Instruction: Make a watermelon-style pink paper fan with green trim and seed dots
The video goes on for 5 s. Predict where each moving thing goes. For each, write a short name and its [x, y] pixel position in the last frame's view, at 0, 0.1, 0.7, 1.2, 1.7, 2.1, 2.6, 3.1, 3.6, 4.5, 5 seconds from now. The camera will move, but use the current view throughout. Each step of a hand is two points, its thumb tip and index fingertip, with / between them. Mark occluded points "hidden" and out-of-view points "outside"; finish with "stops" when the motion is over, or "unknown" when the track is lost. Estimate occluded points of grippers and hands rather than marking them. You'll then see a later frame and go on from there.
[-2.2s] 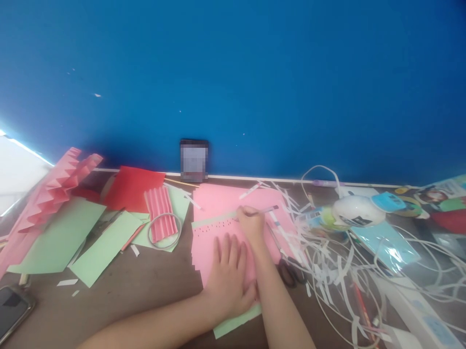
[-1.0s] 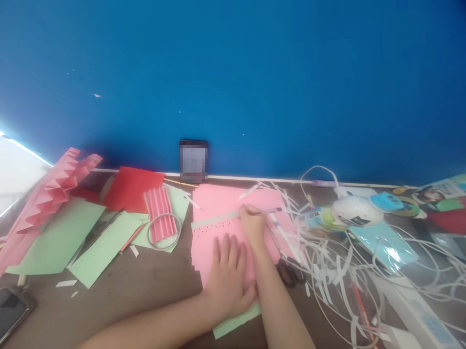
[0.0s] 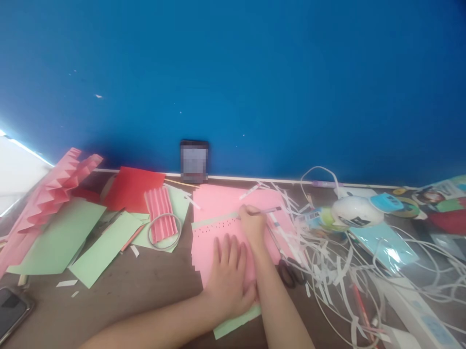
pink paper with green trim and seed dots: [222, 269] [222, 269] [223, 269] [236, 272] [230, 277] [234, 270] [242, 269] [232, 264] [235, 269] [229, 265] [229, 267]
pen: [262, 212] [262, 212] [268, 221] [277, 250] [323, 313] stops
left hand: [256, 281]/[247, 243] [256, 280]/[247, 243] [255, 281]/[247, 244] [209, 240]/[221, 243] [193, 284]/[214, 271] [205, 291]/[218, 285] [224, 304]/[228, 297] [206, 259]/[203, 257] [220, 261]/[219, 245] [205, 244]/[212, 245] [214, 251]/[212, 242]
right hand: [246, 208]/[250, 218] [246, 208]/[250, 218] [264, 203]/[252, 204] [263, 223]/[248, 210] [253, 263]/[239, 251] [250, 255]/[240, 244] [265, 249]/[256, 243] [261, 260]/[258, 245] [254, 257]/[254, 246] [265, 256]/[256, 257] [256, 253]/[255, 248]

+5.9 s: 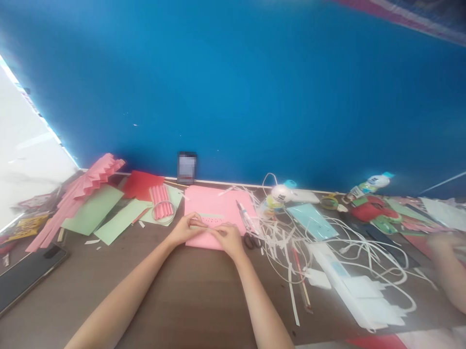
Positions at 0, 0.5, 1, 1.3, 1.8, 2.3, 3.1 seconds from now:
pink paper with green trim and seed dots: [207, 236] [207, 235] [208, 236] [210, 234] [210, 230] [213, 218] [209, 215]
left hand: [206, 228]/[200, 223] [204, 227]/[200, 222] [205, 228]/[200, 223] [203, 223]/[204, 217] [198, 218]/[202, 217] [195, 218]/[200, 215] [197, 227]/[197, 229]
right hand: [212, 229]/[210, 232] [216, 229]/[215, 232] [218, 229]/[216, 232] [226, 229]/[225, 231] [229, 224]/[228, 225] [237, 222]/[232, 220] [223, 229]/[222, 234]

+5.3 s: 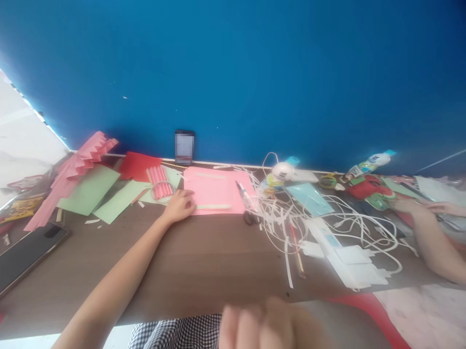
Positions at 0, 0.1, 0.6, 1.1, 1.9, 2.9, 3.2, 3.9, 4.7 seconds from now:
pink paper with green trim and seed dots: [212, 193] [213, 192] [211, 192] [214, 193] [211, 211] [209, 219] [207, 219] [205, 230] [203, 227]
left hand: [195, 204]/[193, 206] [195, 203]/[193, 206] [199, 204]/[203, 202] [202, 207]/[205, 209] [198, 199]/[197, 199] [197, 199]/[196, 194] [194, 195]/[193, 192] stops

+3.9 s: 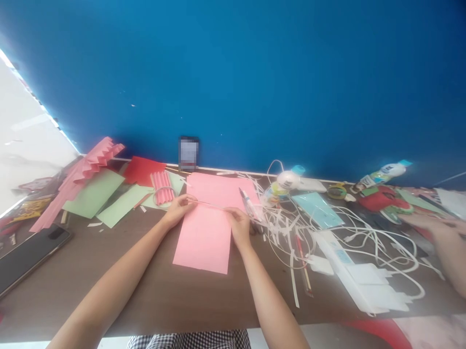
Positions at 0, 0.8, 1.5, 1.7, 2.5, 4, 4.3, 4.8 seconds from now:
left hand: [195, 202]/[195, 200] [199, 205]/[194, 202] [203, 209]/[198, 204] [205, 211]/[200, 207] [198, 203]/[200, 196] [199, 206]/[199, 202] stops

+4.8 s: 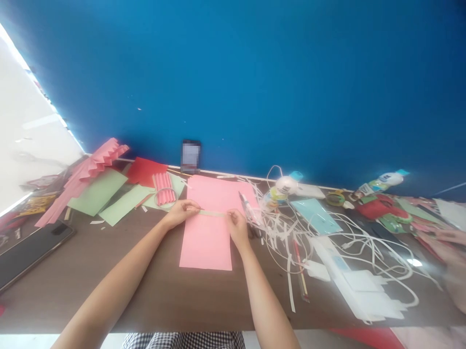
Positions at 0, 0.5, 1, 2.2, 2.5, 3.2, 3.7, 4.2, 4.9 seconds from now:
pink paper with green trim and seed dots: [207, 240] [205, 248] [208, 241] [216, 207] [211, 205] [213, 207] [212, 206] stops
left hand: [200, 209]/[200, 208] [205, 217]/[205, 214] [199, 209]/[201, 205] [195, 210]/[200, 208] [195, 214]/[200, 217] [199, 212]/[200, 215] [199, 213]/[198, 214] [199, 213]/[199, 214] [204, 223]/[210, 220]
right hand: [227, 212]/[227, 214] [218, 217]/[216, 218] [226, 214]/[224, 214] [237, 218]/[231, 212] [229, 219]/[223, 218] [225, 216]/[223, 219] [224, 215]/[225, 218] [225, 215]/[225, 214] [220, 229]/[207, 220]

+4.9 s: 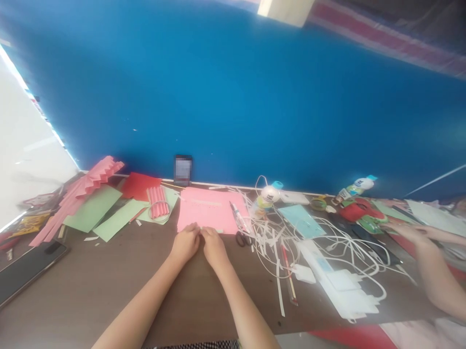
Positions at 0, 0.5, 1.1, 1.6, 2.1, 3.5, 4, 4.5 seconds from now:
pink paper with green trim and seed dots: [201, 216] [205, 217] [207, 217] [207, 226] [205, 238] [202, 246] stops
left hand: [196, 234]/[203, 230] [200, 231]/[201, 234] [200, 228]/[201, 230] [198, 225]/[200, 227] [194, 220]/[195, 226] [195, 223]/[198, 220] [193, 222]/[196, 218] [195, 221]/[195, 217]
right hand: [212, 239]/[200, 231] [224, 234]/[219, 234] [220, 229]/[217, 233] [220, 227]/[218, 229] [220, 224]/[219, 227] [219, 228]/[217, 223] [221, 227]/[219, 223] [222, 228]/[218, 227]

